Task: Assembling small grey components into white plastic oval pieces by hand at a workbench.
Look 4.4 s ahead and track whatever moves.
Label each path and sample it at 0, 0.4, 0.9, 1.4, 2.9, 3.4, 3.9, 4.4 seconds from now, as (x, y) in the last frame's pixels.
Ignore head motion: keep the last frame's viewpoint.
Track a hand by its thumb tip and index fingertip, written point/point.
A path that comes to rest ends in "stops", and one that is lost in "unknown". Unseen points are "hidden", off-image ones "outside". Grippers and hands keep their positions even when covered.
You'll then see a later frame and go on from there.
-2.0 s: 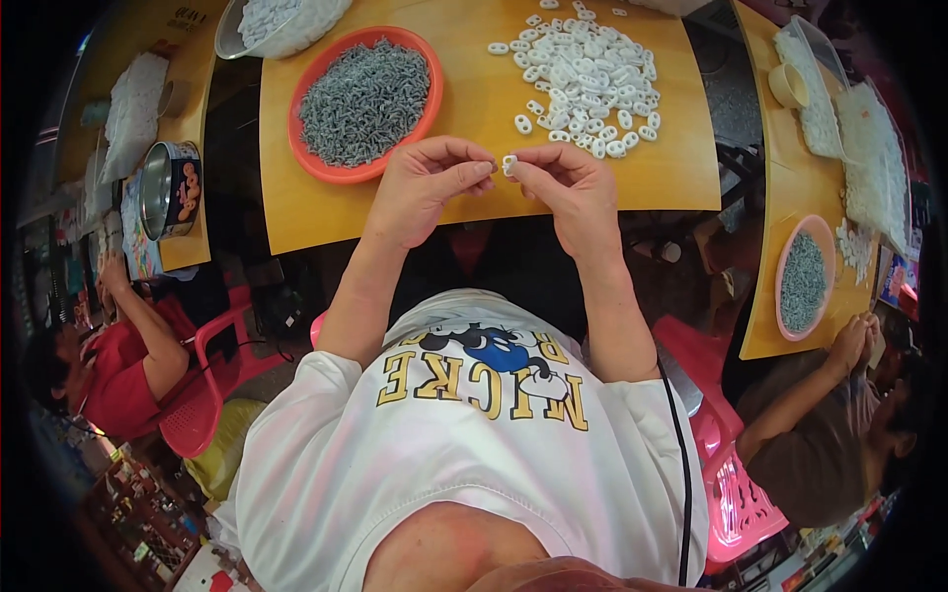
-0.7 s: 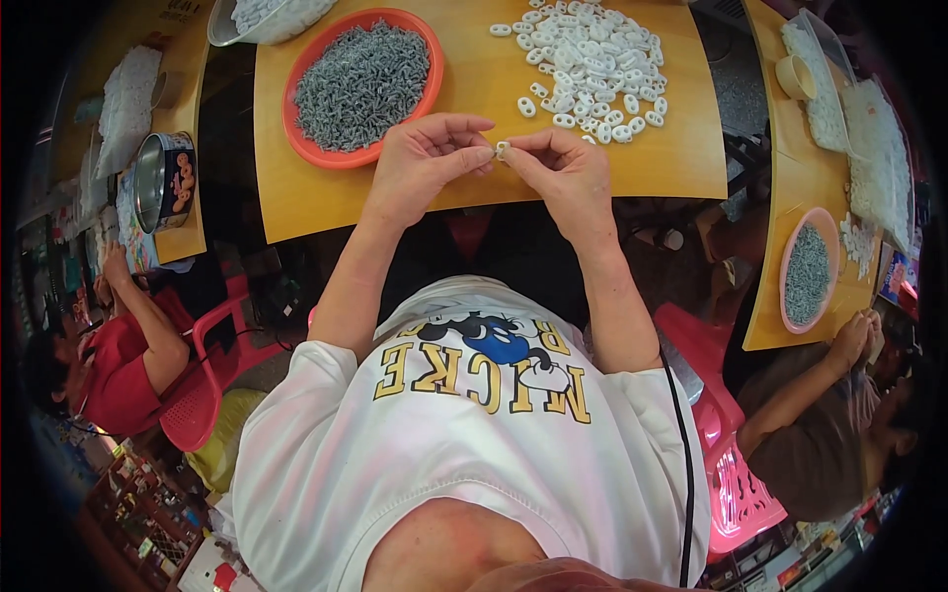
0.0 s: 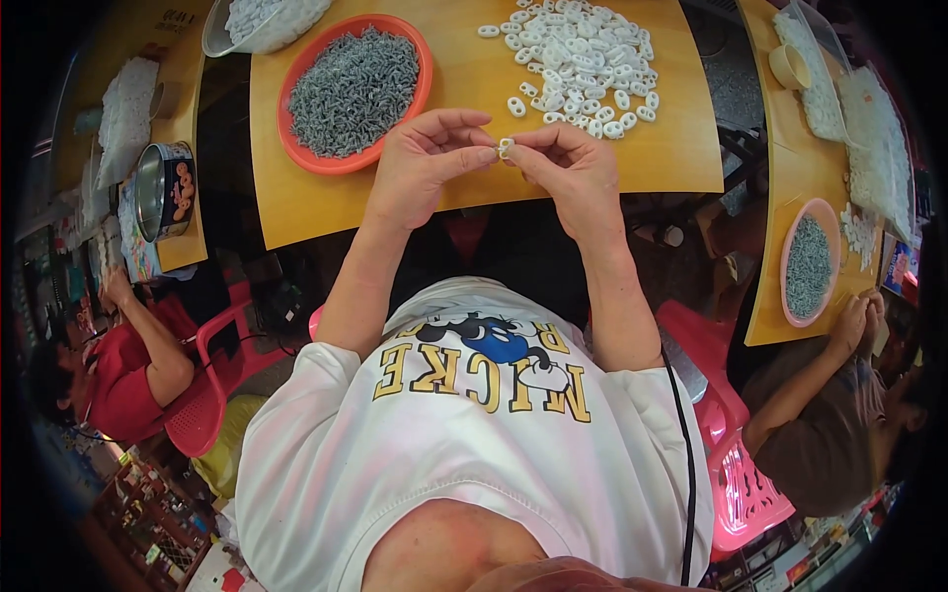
white plastic oval piece: (505, 148) (503, 150) (498, 155) (522, 136) (587, 106) (521, 126) (506, 151) (487, 165)
white plastic oval piece: (515, 107) (515, 107) (515, 107) (515, 107) (515, 106) (474, 128) (461, 159) (449, 159)
left hand: (485, 152)/(486, 120) (485, 157)/(486, 127) (484, 158)/(487, 132) (484, 135)/(493, 123) (509, 115)/(513, 96) (463, 136)/(476, 112) (456, 163)/(462, 143) (438, 163)/(456, 135)
right hand: (514, 151)/(515, 142) (511, 152)/(514, 145) (503, 157)/(505, 154) (529, 139)/(529, 133) (587, 116)/(591, 104) (532, 136)/(529, 111) (514, 159)/(514, 133) (497, 173)/(497, 150)

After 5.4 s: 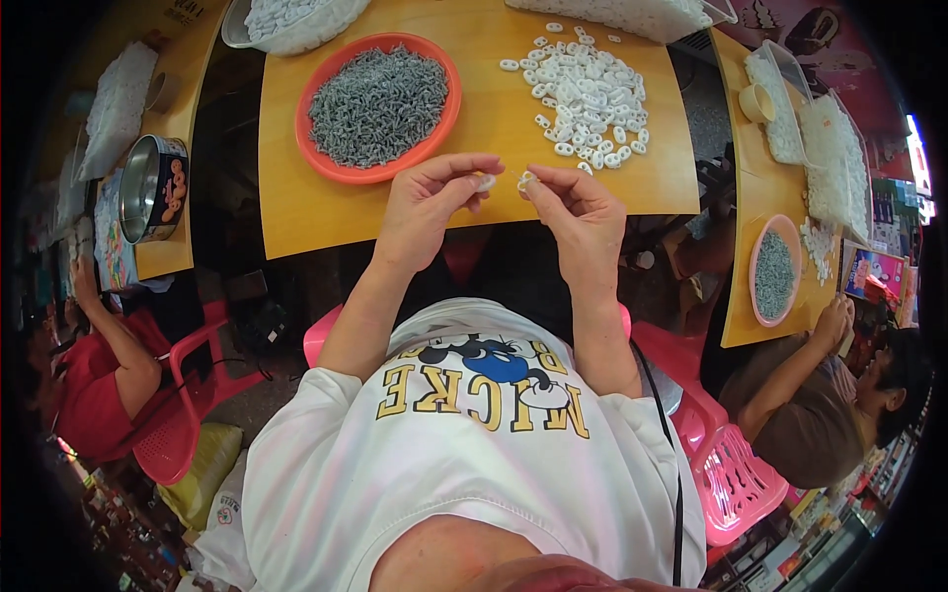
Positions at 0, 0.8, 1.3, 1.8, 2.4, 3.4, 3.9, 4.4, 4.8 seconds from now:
white plastic oval piece: (486, 182) (495, 177) (500, 174) (503, 181) stops
left hand: (479, 178)/(492, 160) (502, 187)/(507, 186) (494, 177)/(507, 161) (492, 186)/(499, 172) (497, 185)/(500, 170) (502, 188)/(507, 173) (503, 193)/(508, 176) (500, 190)/(510, 176) (494, 183)/(504, 173)
right hand: (533, 189)/(533, 171) (530, 193)/(531, 181) (538, 192)/(539, 179) (532, 197)/(533, 185) (532, 197)/(533, 185) (533, 197)/(534, 185) (529, 196)/(530, 183) (523, 199)/(526, 190) (522, 200)/(526, 191)

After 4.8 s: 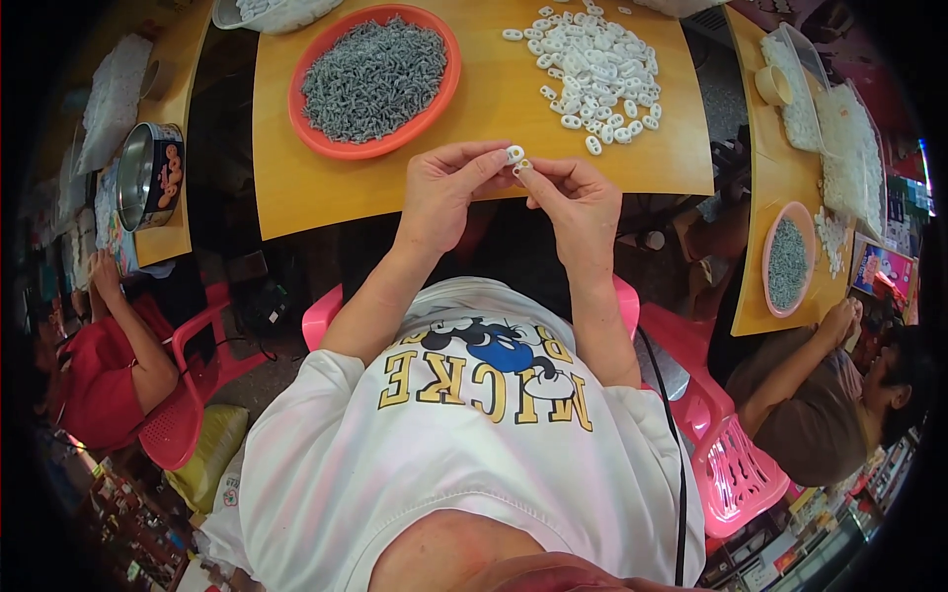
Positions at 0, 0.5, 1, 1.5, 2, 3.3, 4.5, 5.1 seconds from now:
white plastic oval piece: (521, 167) (538, 160) (565, 154) (548, 152) hidden hidden hidden hidden
white plastic oval piece: (514, 154) (513, 152) (512, 139) (511, 127) (504, 129) (514, 145) (667, 30) (638, 17)
left hand: (496, 156)/(507, 145) (500, 157)/(503, 138) (502, 132)/(511, 119) (498, 134)/(504, 124) (487, 137)/(501, 126) (508, 152)/(510, 138) (505, 160)/(508, 142) (505, 161)/(508, 147)
right hand: (527, 174)/(530, 164) (544, 165)/(545, 143) (569, 164)/(573, 144) (553, 160)/(555, 142) (541, 157)/(541, 141) (533, 162)/(538, 152) (672, 35)/(681, 36) (671, 21)/(675, 18)

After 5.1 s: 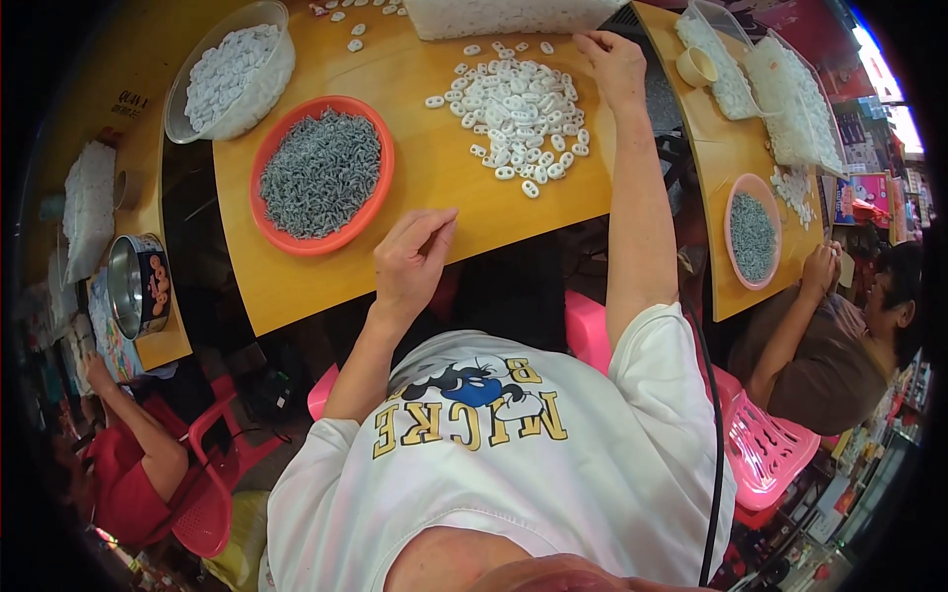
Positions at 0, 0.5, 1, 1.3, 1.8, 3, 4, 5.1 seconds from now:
white plastic oval piece: hidden hidden hidden (584, 178) hidden hidden (467, 232) (456, 236)
white plastic oval piece: (547, 47) (547, 47) (547, 47) (547, 47) (549, 48) hidden (466, 189) (466, 189)
left hand: (452, 226)/(452, 213) (452, 215)/(452, 200) (506, 100)/(499, 87) (544, 45)/(535, 34) (550, 49)/(550, 32) (545, 192)/(567, 160) (459, 245)/(457, 224) (438, 244)/(442, 235)
right hand: (579, 39)/(584, 35) (597, 132)/(600, 120) (562, 192)/(567, 179) (582, 189)/(589, 177) (599, 184)/(600, 169) (573, 186)/(565, 180) (478, 235)/(471, 229) (468, 239)/(461, 223)

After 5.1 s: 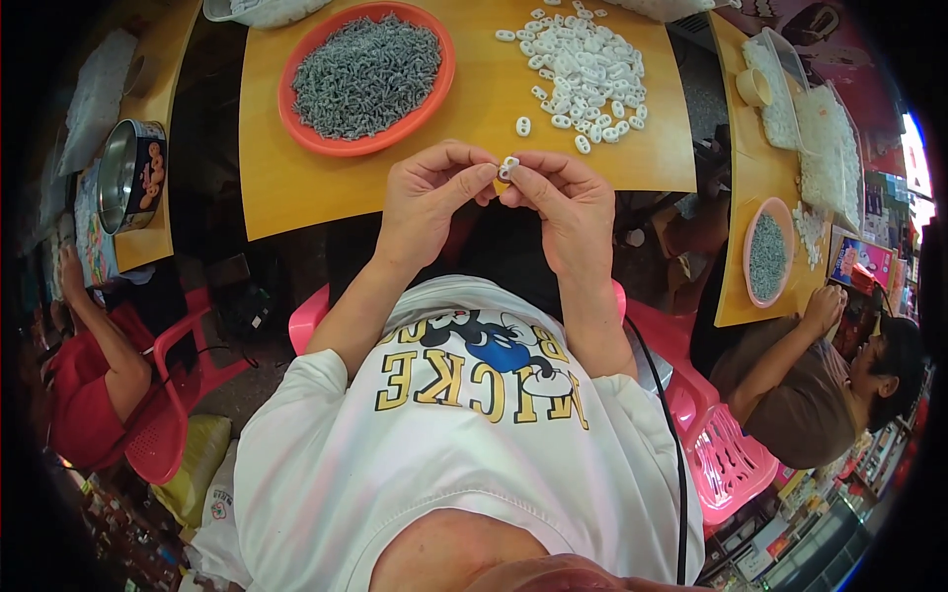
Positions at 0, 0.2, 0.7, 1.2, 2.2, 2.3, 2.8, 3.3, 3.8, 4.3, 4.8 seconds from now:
white plastic oval piece: (508, 167) (508, 167) (509, 171) (507, 173) (498, 163) (501, 161) (499, 167) (494, 157) (492, 158) (489, 162) (505, 157)
left hand: (487, 170)/(493, 163) (486, 172)/(494, 165) (486, 171)/(494, 164) (485, 171)/(493, 168) (475, 161)/(482, 155) (477, 162)/(485, 154) (487, 167)/(494, 166) (474, 157)/(481, 152) (475, 161)/(481, 157) (471, 166)/(479, 163) (474, 154)/(482, 152)
right hand: (522, 172)/(516, 156) (521, 173)/(517, 157) (518, 177)/(517, 160) (517, 177)/(515, 163) (505, 167)/(505, 157) (507, 168)/(508, 157) (502, 178)/(506, 166) (505, 167)/(503, 156) (507, 167)/(507, 158) (495, 166)/(491, 162) (513, 160)/(507, 153)

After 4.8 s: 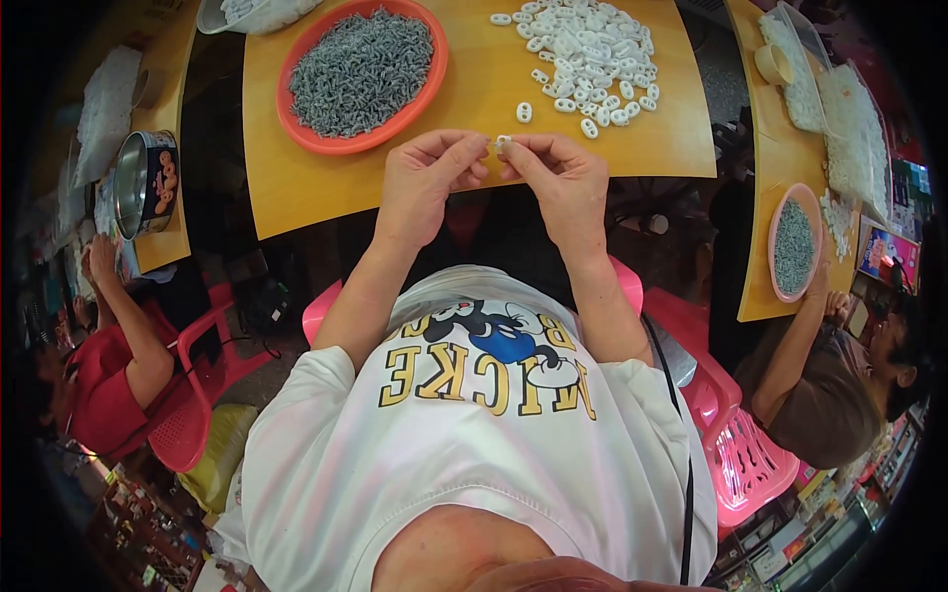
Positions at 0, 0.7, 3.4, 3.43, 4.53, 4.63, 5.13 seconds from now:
white plastic oval piece: (504, 145) (586, 126) (511, 142) (511, 142) (509, 156) (510, 156) (506, 162)
white plastic oval piece: (524, 111) (524, 111) (504, 137) (503, 137) (495, 156) (495, 156) (491, 163)
left hand: (472, 143)/(481, 141) (525, 126)/(519, 93) (489, 151)/(497, 130) (490, 151)/(498, 129) (489, 174)/(497, 140) (488, 176)/(497, 140) (488, 176)/(492, 148)
right hand: (512, 148)/(506, 141) (595, 135)/(593, 123) (519, 152)/(521, 137) (519, 152)/(521, 134) (511, 174)/(508, 137) (509, 176)/(508, 138) (506, 181)/(504, 145)

